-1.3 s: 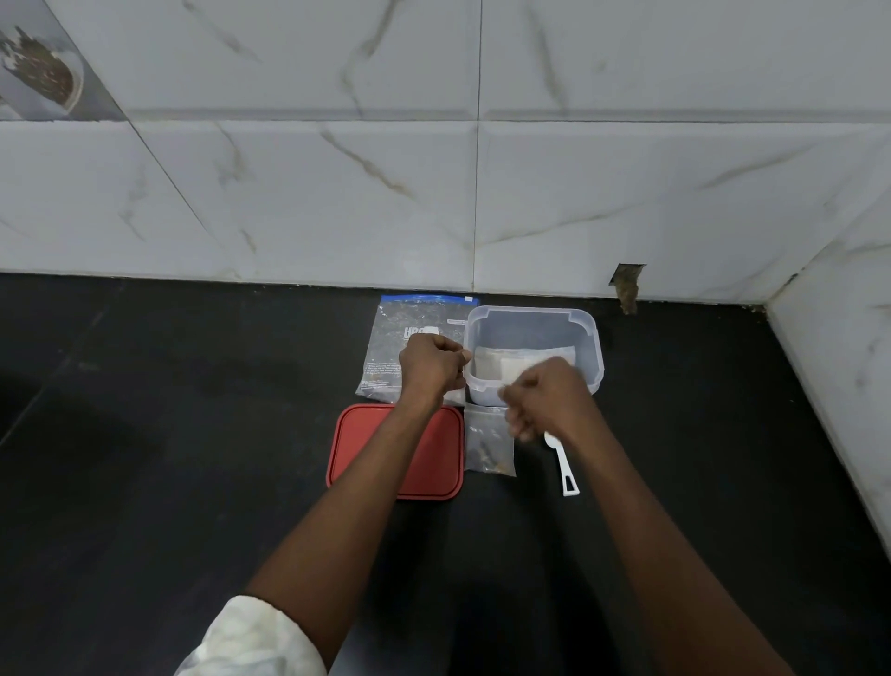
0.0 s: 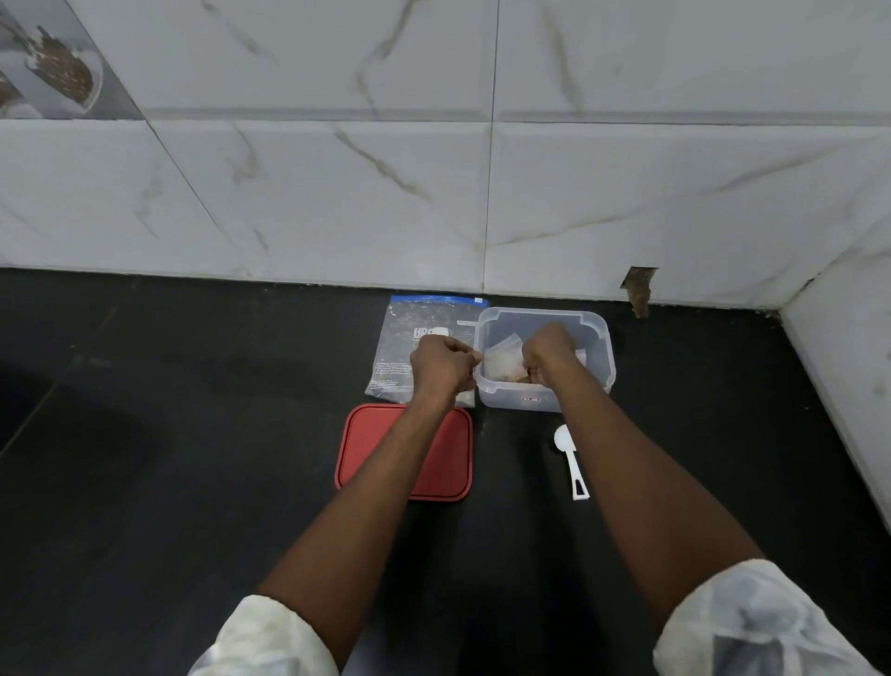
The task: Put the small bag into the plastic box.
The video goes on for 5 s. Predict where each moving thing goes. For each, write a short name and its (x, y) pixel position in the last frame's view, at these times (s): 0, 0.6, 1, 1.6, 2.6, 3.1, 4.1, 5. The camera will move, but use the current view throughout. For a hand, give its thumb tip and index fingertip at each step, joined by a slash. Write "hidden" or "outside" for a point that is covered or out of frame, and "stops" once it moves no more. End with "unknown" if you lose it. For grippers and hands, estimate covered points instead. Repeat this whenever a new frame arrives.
small clear bag: (507, 360) (502, 364) (539, 368) (538, 369) (514, 368) (514, 368) hidden hidden
red plastic lid: (405, 452) (405, 452) (405, 452) (405, 452) (405, 452) (407, 440) (547, 339) (539, 348)
left hand: (476, 358)/(471, 358) (477, 356)/(467, 355) (529, 355)/(529, 339) (520, 374)/(524, 355) (360, 407)/(357, 402) (340, 392)/(320, 414) (469, 346)/(485, 346) (474, 364)/(473, 346)
right hand: (526, 357)/(535, 346) (513, 357)/(521, 333) (553, 357)/(558, 350) (551, 372)/(553, 361) (493, 428)/(495, 445) (471, 415)/(476, 425) (626, 357)/(609, 347) (618, 363)/(609, 346)

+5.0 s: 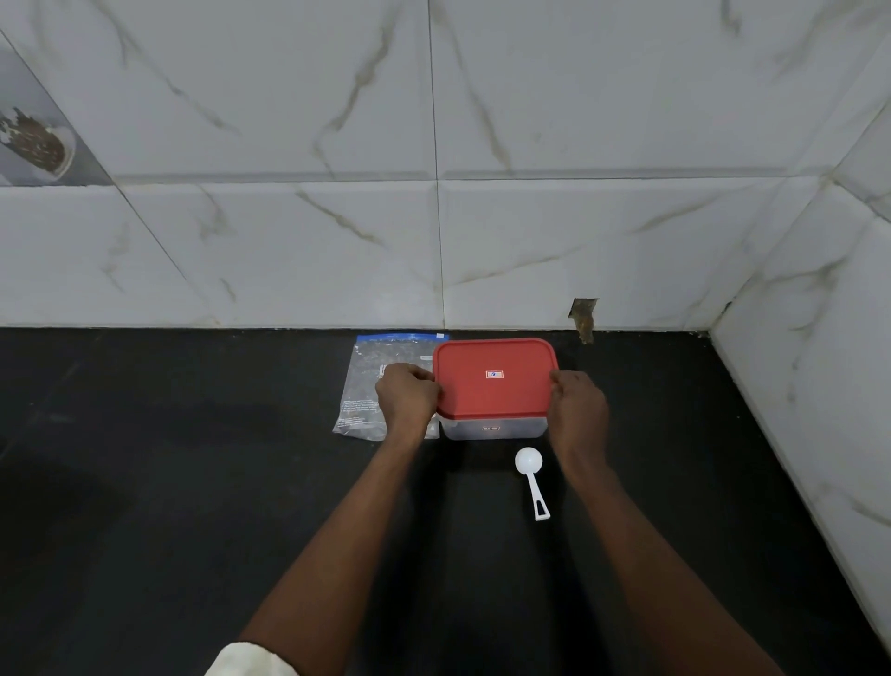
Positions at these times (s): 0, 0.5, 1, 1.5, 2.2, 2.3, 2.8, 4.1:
white measuring spoon: (533, 482) (533, 482) (533, 482) (533, 482) (533, 482) (533, 479) (550, 403) (537, 370)
left hand: (435, 396)/(433, 379) (494, 420)/(506, 391) (457, 348)/(437, 323) (464, 360)/(447, 334) (437, 375)/(427, 367) stops
right hand: (565, 386)/(557, 372) (543, 466)/(550, 483) (553, 371)/(569, 346) (521, 362)/(535, 334) (548, 463)/(561, 479) (535, 487)/(552, 504) (546, 418)/(548, 427) (541, 371)/(544, 379)

